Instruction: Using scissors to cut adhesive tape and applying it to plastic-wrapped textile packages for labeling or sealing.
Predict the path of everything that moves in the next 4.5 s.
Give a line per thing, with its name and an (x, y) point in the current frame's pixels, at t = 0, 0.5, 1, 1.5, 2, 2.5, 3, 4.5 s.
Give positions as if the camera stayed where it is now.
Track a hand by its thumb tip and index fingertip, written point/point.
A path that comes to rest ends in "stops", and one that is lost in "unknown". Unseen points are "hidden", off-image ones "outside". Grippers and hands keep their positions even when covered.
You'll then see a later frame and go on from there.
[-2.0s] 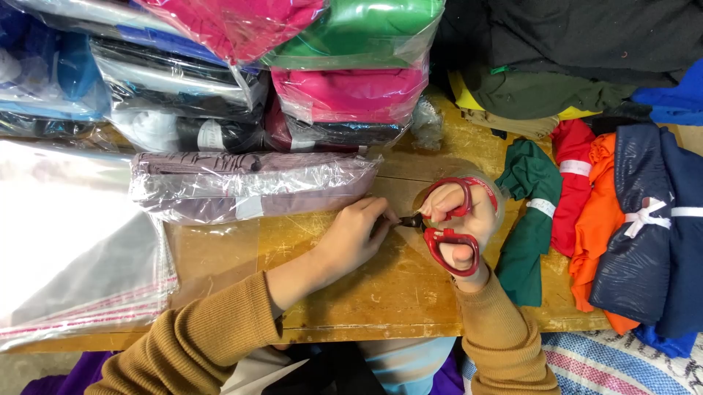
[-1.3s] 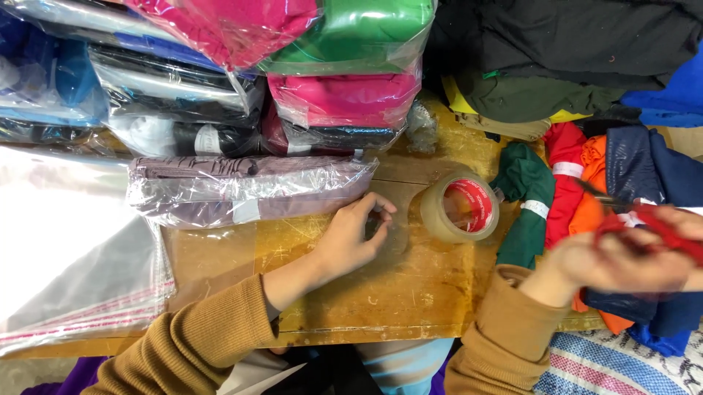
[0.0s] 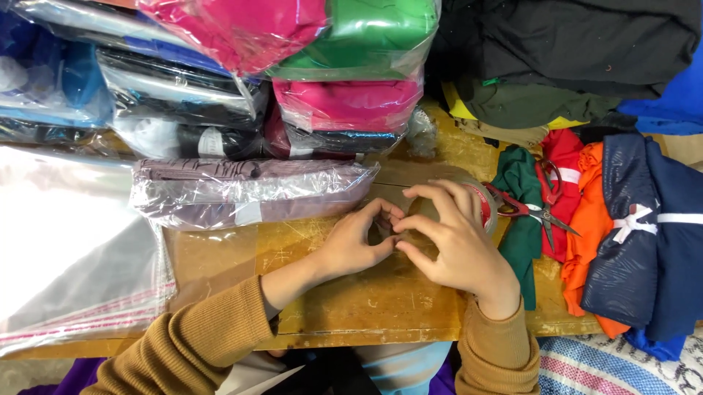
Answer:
small piece of clear tape: (397, 239) (413, 230) hidden hidden hidden hidden hidden hidden
left hand: (398, 243)/(401, 219) (404, 234)/(397, 206) (411, 248)/(410, 204) (406, 247)/(407, 199) (434, 271)/(412, 197) (420, 242)/(406, 187) (420, 260)/(407, 198) (458, 250)/(461, 196)
right hand: (400, 245)/(402, 228) (421, 222)/(424, 222) (566, 174)/(521, 172) (511, 167)/(508, 146) (531, 176)/(491, 178) (526, 168)/(520, 157) (542, 166)/(482, 159) (466, 193)/(489, 173)

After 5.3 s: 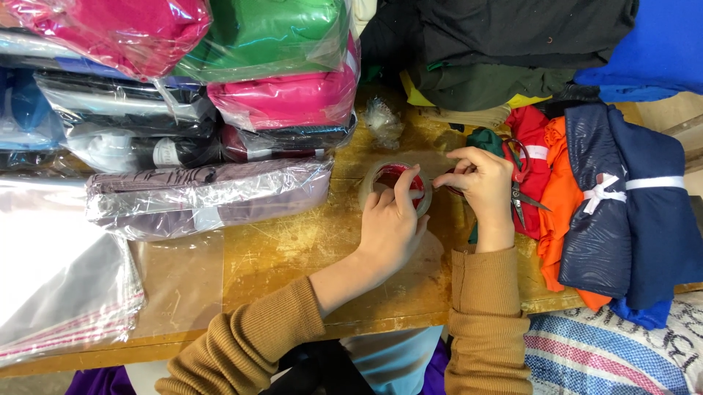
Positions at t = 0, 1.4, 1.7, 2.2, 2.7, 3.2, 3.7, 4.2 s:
left hand: (423, 219)/(413, 169) (421, 219)/(413, 183) (420, 218)/(414, 173) stops
right hand: (429, 179)/(448, 156) (456, 179)/(481, 140) (469, 142)/(459, 144) (483, 137)/(465, 141) (441, 181)/(425, 165) (450, 186)/(421, 175) (448, 183)/(418, 191) (447, 184)/(422, 192)

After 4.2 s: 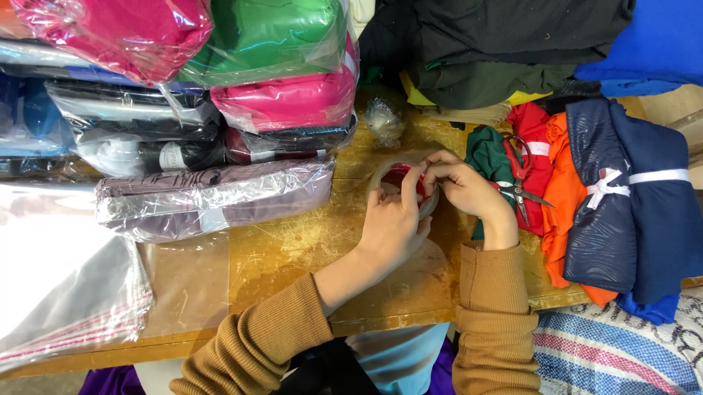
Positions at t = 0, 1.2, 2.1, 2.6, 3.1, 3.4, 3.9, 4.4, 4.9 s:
red-handled scissors: (514, 181) (514, 181) (514, 181) (514, 181) (514, 181) (514, 181) (514, 181) (494, 178) (490, 170)
clear tape roll with red core: (402, 187) (409, 198) (394, 173) (410, 181) (403, 176) (401, 173) (412, 170) stops
left hand: (422, 221)/(420, 169) (370, 207)/(363, 199) (366, 209)/(361, 209) (357, 223)/(351, 224) (346, 225)/(341, 225) (346, 224)/(340, 225) (344, 225)/(340, 225) (346, 224)/(345, 216) (346, 226)/(346, 217)
right hand: (449, 182)/(424, 190) (450, 189)/(426, 157) (390, 209)/(413, 140) (423, 217)/(420, 150) (416, 216)/(431, 141) (400, 209)/(440, 140) (432, 199)/(460, 134) (475, 170)/(517, 142) (479, 187)/(511, 155)

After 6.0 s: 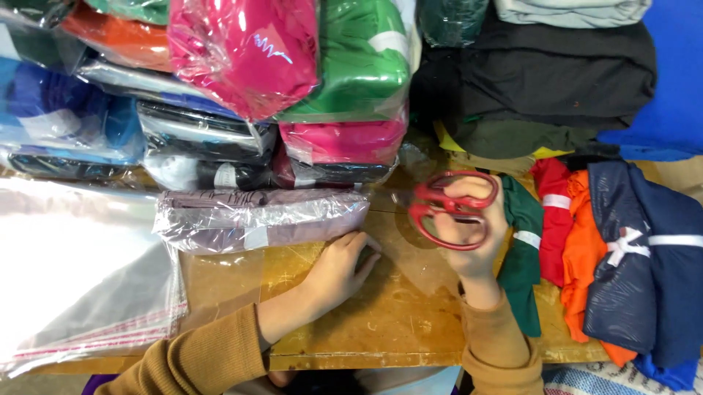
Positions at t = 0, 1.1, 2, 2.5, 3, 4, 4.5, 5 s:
red-handled scissors: (448, 208) (426, 233) (424, 236) (434, 234) (441, 231) (418, 233) stops
right hand: (431, 205)/(451, 185) (459, 285)/(420, 203) (455, 273)/(421, 212) (491, 277)/(441, 201) (498, 236)/(452, 189) (463, 262)/(414, 190) (455, 264)/(408, 196) (449, 257)/(410, 211)

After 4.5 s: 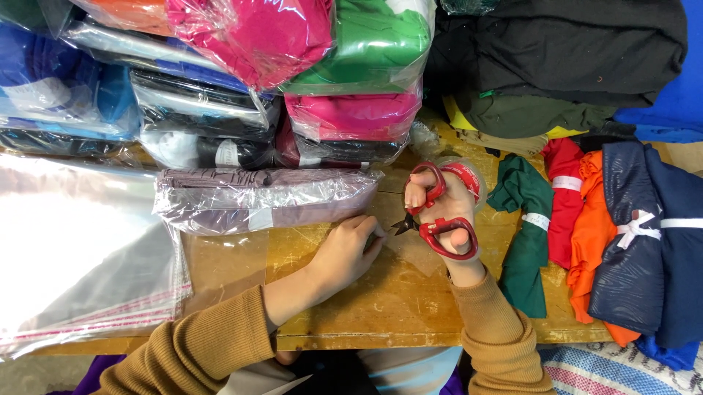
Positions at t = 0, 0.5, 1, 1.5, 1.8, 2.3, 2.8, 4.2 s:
red-handled scissors: (431, 216) (431, 215) (434, 216) (463, 214) (454, 222) (448, 221) (433, 220) (428, 220)
right hand: (466, 249)/(418, 178) (462, 241)/(421, 194) (467, 236)/(430, 206) (529, 234)/(467, 186) (516, 244)/(459, 191) (499, 252)/(450, 193) (470, 250)/(421, 191) (455, 242)/(419, 202)

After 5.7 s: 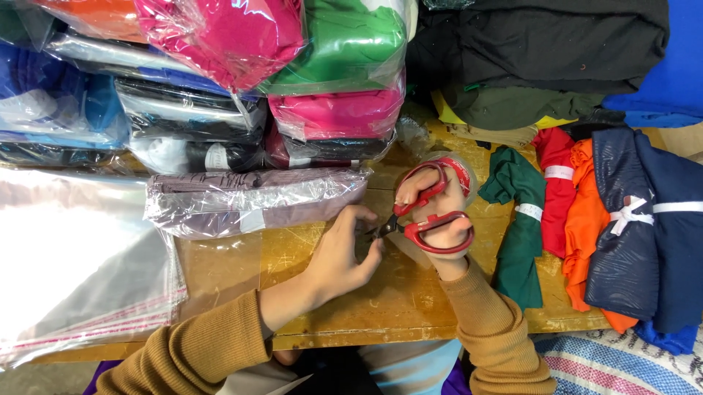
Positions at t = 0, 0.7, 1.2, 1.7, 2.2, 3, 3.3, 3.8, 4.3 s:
red-handled scissors: (422, 216) (618, 174) (548, 191) (543, 196) stops
small piece of clear tape: (376, 234) (386, 238) (391, 241) (393, 244) (387, 239) (436, 173) (430, 178) (431, 181) (436, 188)
right hand: (476, 228)/(422, 191) (602, 166)/(608, 164) (575, 167)/(594, 168) (402, 243)/(401, 213) (391, 233)/(394, 232) (442, 175)/(443, 175) (440, 180)/(439, 181) (441, 182)/(441, 182) (443, 186)/(442, 185)

